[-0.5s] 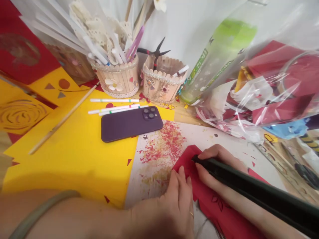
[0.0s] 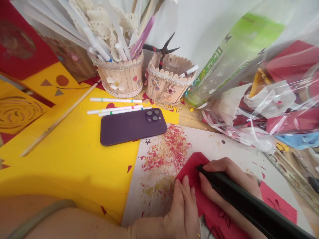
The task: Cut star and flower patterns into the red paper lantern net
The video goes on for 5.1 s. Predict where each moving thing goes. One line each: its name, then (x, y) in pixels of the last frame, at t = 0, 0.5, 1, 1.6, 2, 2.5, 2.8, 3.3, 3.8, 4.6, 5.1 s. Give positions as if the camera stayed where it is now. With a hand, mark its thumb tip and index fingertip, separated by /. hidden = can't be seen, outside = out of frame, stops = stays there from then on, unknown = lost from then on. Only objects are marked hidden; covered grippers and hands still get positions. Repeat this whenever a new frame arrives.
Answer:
red paper lantern net: (224, 222) (219, 221) (219, 223) (229, 226) outside (145, 189) (139, 181) (138, 194) stops
black craft knife: (244, 202) (233, 203) (231, 204) (264, 198) outside hidden outside (303, 204) (284, 196) (287, 206) (278, 209)
left hand: (196, 208)/(194, 191) (194, 207)/(197, 188) (196, 211)/(196, 188) (196, 215)/(196, 194) (188, 158)/(188, 162) (190, 130)/(192, 138) (190, 154)/(213, 152) (195, 160)/(204, 163) (207, 169)/(207, 163) (207, 166)/(204, 149) (206, 167)/(202, 156)
right hand: (201, 173)/(206, 174) (199, 177)/(205, 180) (199, 179)/(206, 183) (209, 170)/(216, 174) (253, 164)/(257, 168) (222, 234)/(220, 226) (250, 179)/(254, 177) (223, 168)/(224, 170) (219, 167)/(222, 169) (220, 170)/(227, 174) (216, 172)/(229, 177)

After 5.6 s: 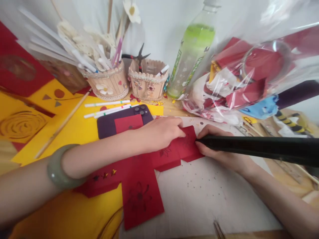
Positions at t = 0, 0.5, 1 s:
red paper lantern net: (137, 167) (151, 184) hidden
black craft knife: (259, 146) (253, 124) (239, 114)
left hand: (177, 135)/(185, 141) (170, 131)/(183, 127) unknown
right hand: (195, 143)/(199, 143) (192, 135)/(193, 132) (186, 130)/(184, 128)

